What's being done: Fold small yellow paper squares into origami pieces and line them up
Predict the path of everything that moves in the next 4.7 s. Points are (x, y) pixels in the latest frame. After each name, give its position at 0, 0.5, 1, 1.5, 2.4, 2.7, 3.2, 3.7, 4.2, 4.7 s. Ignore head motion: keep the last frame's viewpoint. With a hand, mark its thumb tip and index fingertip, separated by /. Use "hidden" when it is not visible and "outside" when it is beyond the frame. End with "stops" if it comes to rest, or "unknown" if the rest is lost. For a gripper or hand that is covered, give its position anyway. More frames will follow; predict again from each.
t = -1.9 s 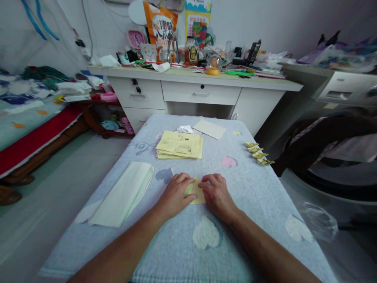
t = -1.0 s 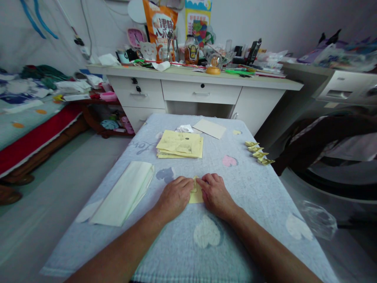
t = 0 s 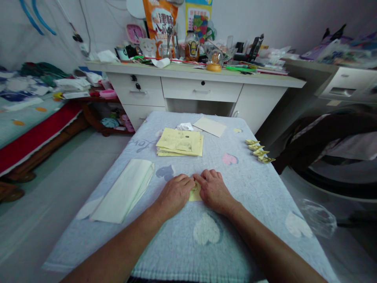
left hand: (190, 189)/(194, 190) (190, 189)/(194, 189) (190, 190)/(194, 189) (191, 191)/(194, 190) (179, 201)/(187, 197) (172, 208)/(181, 203) (191, 205)/(197, 187) (194, 202)/(198, 189) (193, 197)/(196, 189) (195, 200)/(194, 193)
right hand: (202, 189)/(193, 178) (201, 189)/(194, 178) (200, 189)/(194, 177) (196, 187)/(193, 176) (195, 187)/(193, 176) (195, 188)/(193, 176) (199, 189)/(196, 169) (201, 203)/(200, 188) (201, 201)/(200, 188) (205, 194)/(202, 190)

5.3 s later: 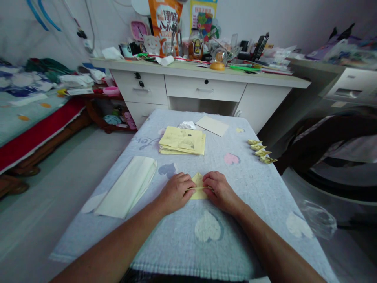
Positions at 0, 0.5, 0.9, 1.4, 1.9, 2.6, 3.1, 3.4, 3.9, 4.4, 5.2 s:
left hand: (195, 190)/(195, 191) (194, 188)/(192, 189) (192, 186)/(189, 188) (188, 185)/(184, 187) (187, 183)/(183, 187) (193, 192)/(202, 190) (195, 187)/(195, 189) (192, 187)/(191, 187) (183, 187)/(185, 184) (180, 186)/(183, 185) (193, 192)/(193, 176)
right hand: (205, 188)/(202, 189) (204, 187)/(206, 188) (207, 184)/(208, 186) (211, 183)/(214, 186) (211, 183)/(215, 187) (212, 185)/(206, 184) (199, 186)/(202, 187) (197, 186)/(202, 186) (202, 186)/(206, 179) (215, 186)/(218, 174) (205, 189)/(208, 179)

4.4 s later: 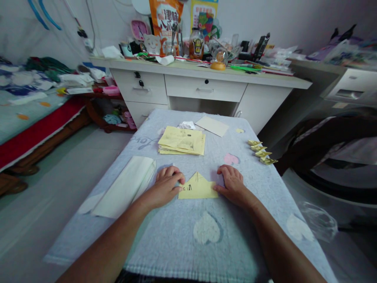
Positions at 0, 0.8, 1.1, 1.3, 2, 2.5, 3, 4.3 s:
folded yellow paper sheet: (197, 187) (198, 187) (199, 189) (198, 182) (203, 180) (212, 175) (202, 183) (200, 180)
left hand: (179, 187)/(182, 185) (193, 192)/(192, 176) (191, 188)/(192, 182) (191, 183)/(190, 181) (200, 186)/(199, 181) (198, 186)/(198, 176) (191, 191)/(200, 185) (191, 188)/(188, 191)
right hand: (215, 186)/(217, 175) (204, 190)/(207, 180) (206, 186)/(208, 182) (212, 177)/(212, 171) (205, 184)/(203, 175) (208, 180)/(207, 177) (212, 184)/(207, 182) (210, 183)/(211, 185)

